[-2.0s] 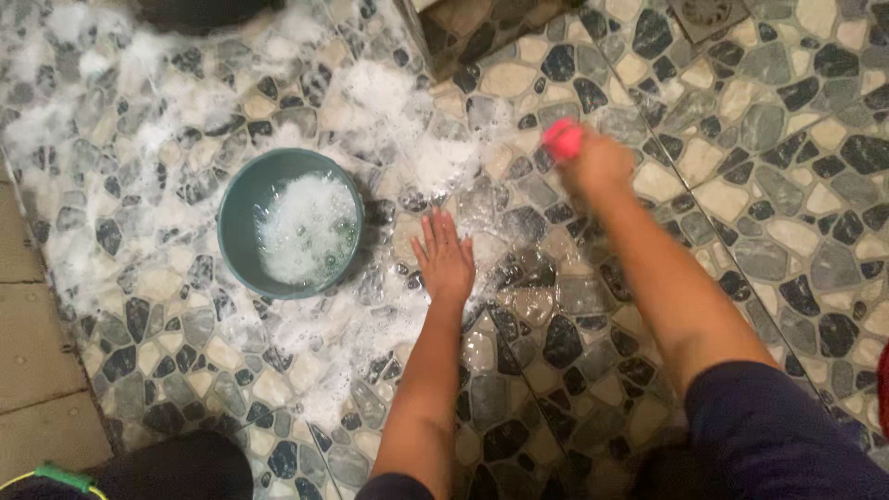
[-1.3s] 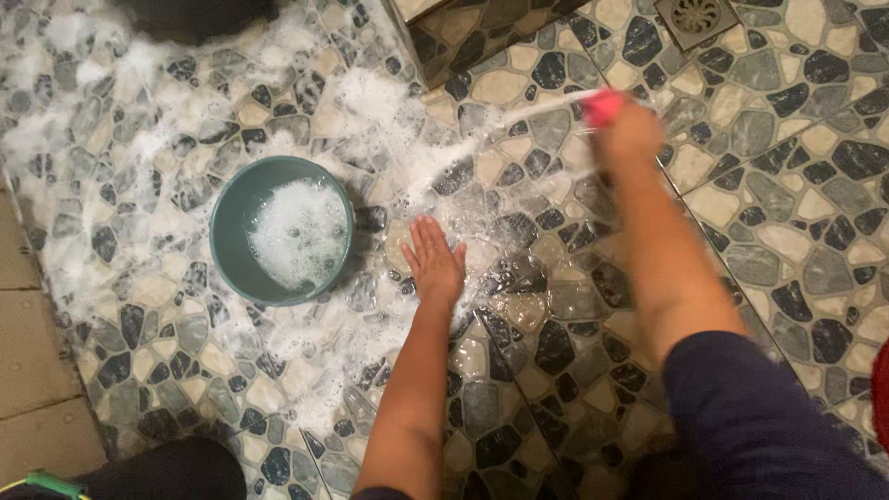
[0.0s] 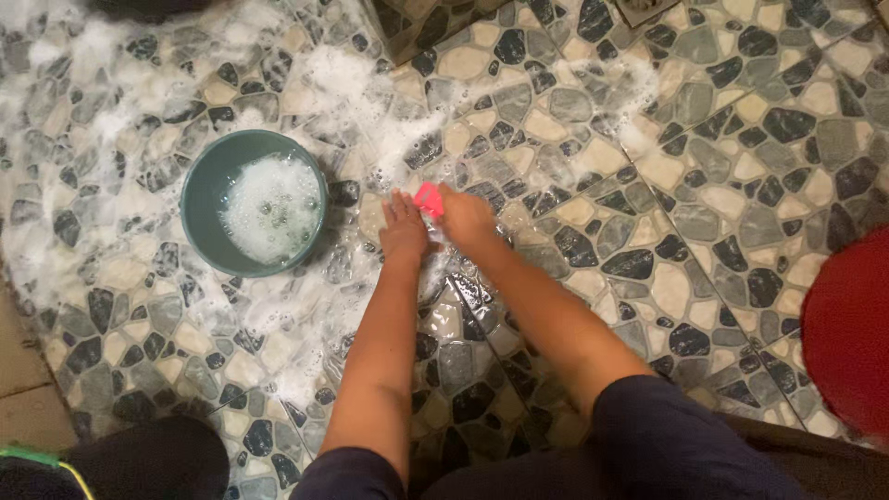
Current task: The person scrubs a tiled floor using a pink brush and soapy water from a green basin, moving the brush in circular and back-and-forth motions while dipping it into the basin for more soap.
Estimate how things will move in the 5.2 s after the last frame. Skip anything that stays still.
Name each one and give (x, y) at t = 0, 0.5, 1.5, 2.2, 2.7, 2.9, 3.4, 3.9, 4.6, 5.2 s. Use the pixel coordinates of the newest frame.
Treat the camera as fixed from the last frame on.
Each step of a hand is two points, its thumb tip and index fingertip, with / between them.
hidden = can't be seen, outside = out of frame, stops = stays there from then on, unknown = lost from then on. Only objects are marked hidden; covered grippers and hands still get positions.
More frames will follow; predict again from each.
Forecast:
pink scrub brush: (431, 201) (555, 146) (440, 206) (428, 217) (391, 226) (421, 193) (392, 201) (393, 148) (496, 38) (568, 24)
green basin: (254, 203) (254, 203) (254, 203) (262, 197) (270, 199) (275, 195) (278, 184) (278, 176) (282, 173) (348, 156)
left hand: (442, 251)/(404, 192) (448, 246)/(417, 182) (411, 236)/(406, 185) (359, 195)/(338, 154) (348, 190)/(317, 150) (347, 202)/(331, 164) (348, 196)/(348, 185) (343, 209)/(349, 188) (347, 210)/(355, 189) (390, 216)/(412, 191)
right hand: (445, 213)/(451, 195) (542, 153)/(563, 157) (448, 222)/(453, 197) (429, 224)/(439, 218) (398, 240)/(406, 214) (416, 206)/(435, 185) (403, 213)/(405, 184) (403, 159)/(406, 134) (474, 69)/(499, 50) (553, 40)/(585, 23)

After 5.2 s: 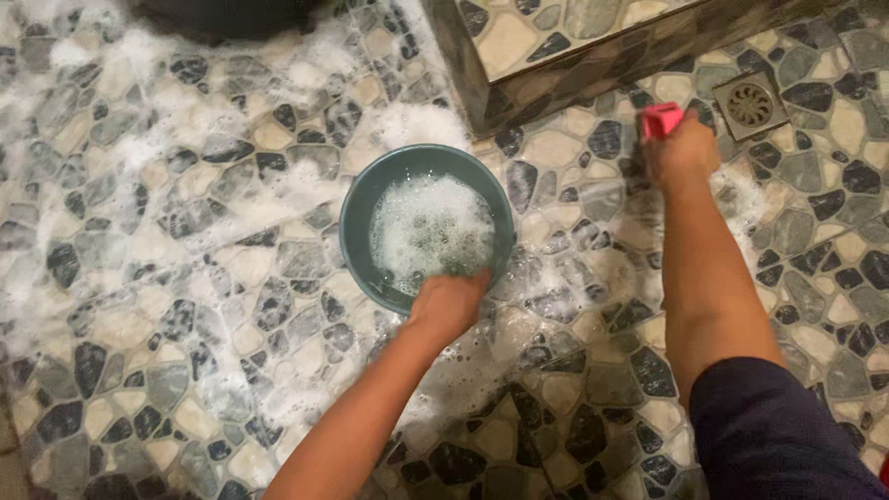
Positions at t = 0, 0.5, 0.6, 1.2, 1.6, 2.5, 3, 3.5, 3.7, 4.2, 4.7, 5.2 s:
pink scrub brush: (663, 122) (648, 92) (653, 86) (680, 110) (577, 183) (624, 244) (587, 255) (539, 269) (493, 359) (549, 309) (681, 252) (679, 203)
green basin: (426, 229) (450, 216) (453, 216) (458, 213) (470, 216) (401, 265) (344, 272) (349, 292) stops
left hand: (458, 300)/(483, 273) (473, 295)/(485, 280) (474, 297)/(493, 274) (507, 289)/(497, 264) (532, 264)/(512, 256) (474, 270)/(458, 273) (408, 265)/(395, 277) (491, 278)/(502, 291) (550, 281)/(557, 274) (509, 288)/(496, 263) (521, 292)/(506, 257) (505, 269)/(489, 234)
right hand: (644, 134)/(680, 125) (625, 105)/(662, 92) (635, 100)/(669, 85) (645, 119)/(673, 108) (575, 207)/(596, 186) (613, 269)/(642, 246) (567, 267)/(592, 256) (535, 291)/(559, 271) (499, 344)/(507, 332) (572, 315)/(564, 292) (662, 265)/(705, 253) (648, 210)/(684, 204)

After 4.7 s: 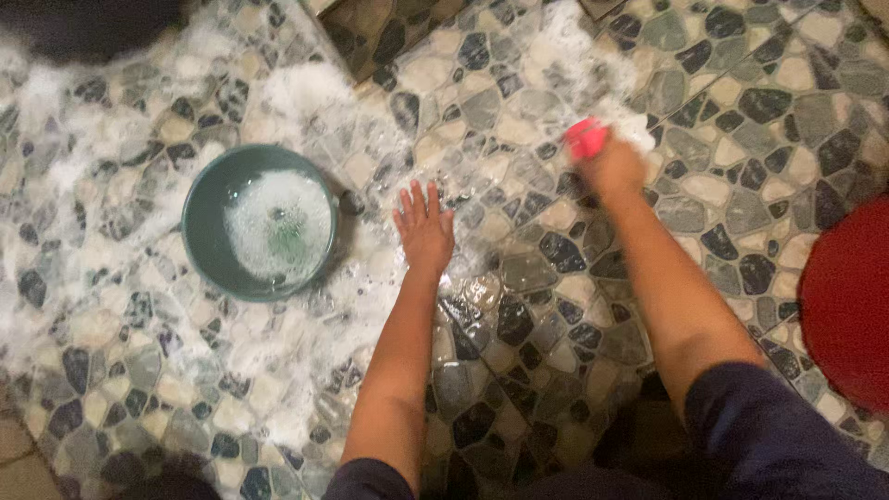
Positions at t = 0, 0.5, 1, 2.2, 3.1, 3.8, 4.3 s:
pink scrub brush: (586, 140) (576, 96) (521, 57) (498, 25) (454, 65) (505, 43) (513, 57)
left hand: (451, 211)/(432, 184) (431, 194)/(409, 166) (423, 166)/(397, 145) (419, 155)/(394, 136) (414, 191)/(384, 172) (415, 186)/(385, 168) (414, 179)/(384, 161)
right hand: (571, 157)/(609, 136) (549, 109)/(583, 96) (515, 76)/(540, 46) (487, 33)/(513, 24) (443, 87)/(464, 68) (500, 62)/(525, 39) (505, 70)/(519, 59)

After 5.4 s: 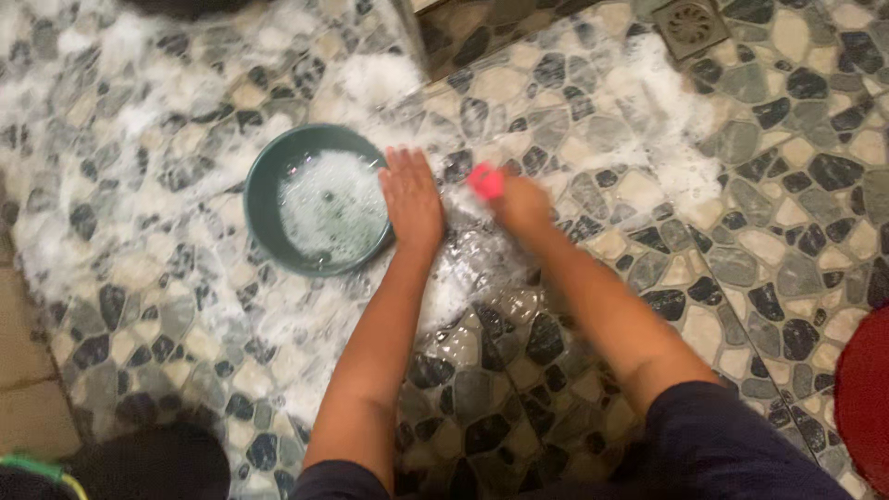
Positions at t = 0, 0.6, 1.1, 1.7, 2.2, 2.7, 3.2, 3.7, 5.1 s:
pink scrub brush: (486, 182) (427, 194) (402, 121) (432, 256) (457, 266) (524, 230) (666, 195) (680, 181) (500, 180)
green basin: (321, 200) (322, 195) (321, 184) (310, 190) (351, 220) (385, 241) stops
left hand: (426, 186)/(417, 150) (394, 208)/(391, 194) (394, 210)/(393, 189) (388, 209)/(385, 190) (438, 239)/(422, 230) (463, 244)/(464, 201) (519, 268)/(505, 234) (523, 257)/(513, 221) (508, 200)/(483, 176)
right hand: (492, 204)/(504, 185) (436, 212)/(442, 193) (396, 127)/(415, 120) (443, 267)/(443, 239) (462, 284)/(466, 260) (524, 243)/(534, 231) (641, 208)/(680, 201) (654, 198)/(694, 184) (520, 187)/(529, 164)

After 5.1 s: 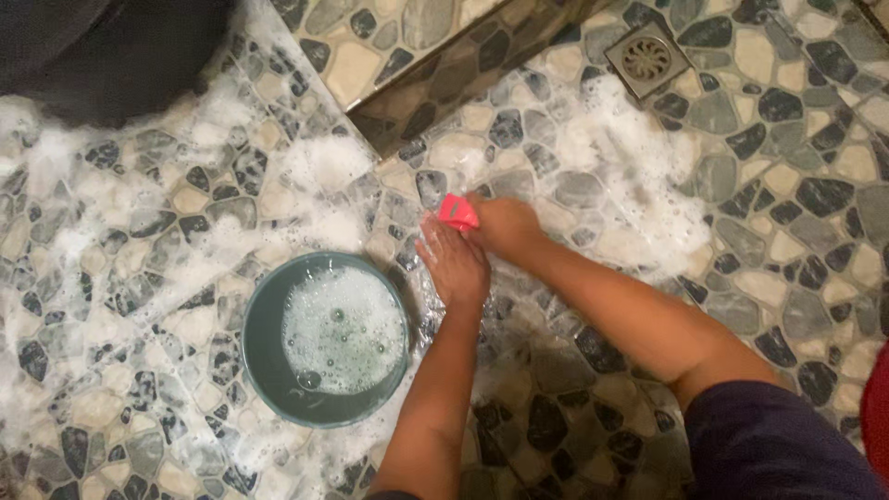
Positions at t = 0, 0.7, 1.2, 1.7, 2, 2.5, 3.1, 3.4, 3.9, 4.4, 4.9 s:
pink scrub brush: (460, 214) (472, 117) (461, 138) (485, 175) (570, 91) (516, 114) (337, 182) (406, 193) (420, 230) (390, 257) (500, 228)
green basin: (325, 339) (325, 339) (325, 339) (325, 339) (325, 339) (279, 338) (252, 344) (251, 337) (255, 343) stops
left hand: (470, 236)/(440, 214) (472, 231)/(440, 203) (469, 225)/(438, 199) (467, 220)/(437, 193) (459, 224)/(437, 192) (413, 249)/(392, 223) (388, 268)/(358, 247) (386, 278)/(348, 245) (385, 291)/(359, 255) (392, 324)/(367, 283) (393, 341)/(365, 293)
right hand: (482, 219)/(487, 193) (465, 135)/(494, 122) (477, 153)/(480, 134) (492, 184)/(511, 159) (549, 98)/(592, 84) (496, 122)/(523, 109) (342, 196)/(354, 171) (415, 217)/(425, 186) (429, 243)/(444, 228) (406, 273)/(409, 252) (499, 252)/(497, 229)

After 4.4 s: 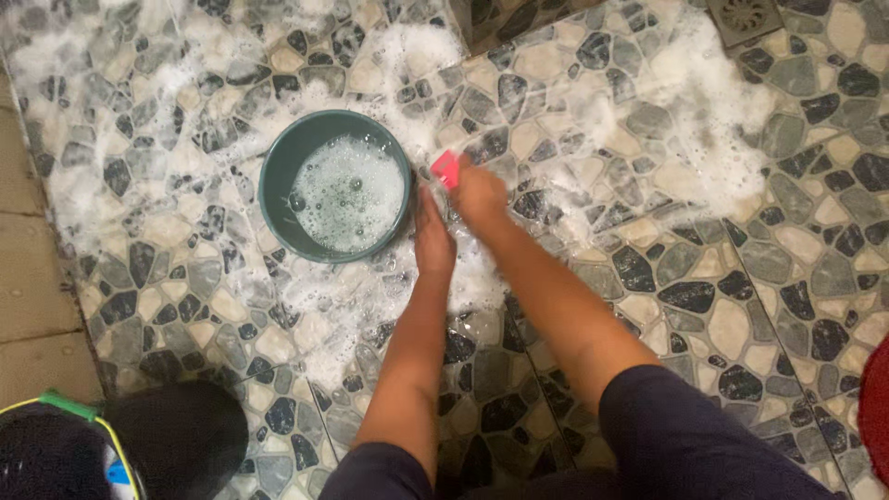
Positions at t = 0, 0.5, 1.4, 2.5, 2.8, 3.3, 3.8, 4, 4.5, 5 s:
pink scrub brush: (447, 171) (559, 163) (475, 253) (617, 200) (661, 139) (650, 84) (554, 46) (638, 7) (481, 76) (627, 41)
left hand: (436, 233)/(423, 188) (434, 246)/(420, 195) (450, 208)/(441, 191) (536, 225)/(524, 188) (532, 212)/(523, 176) (529, 178)/(517, 141) (525, 139)/(508, 102) (520, 139)/(504, 103) (504, 148)/(484, 119) (503, 149)/(482, 119)
right hand: (459, 189)/(465, 171) (552, 184)/(555, 165) (477, 273)/(490, 251) (605, 223)/(632, 200) (644, 158)/(683, 137) (639, 100)/(669, 84) (558, 67)/(571, 55) (620, 28)/(651, 13) (491, 93)/(497, 78) (615, 59)/(645, 44)

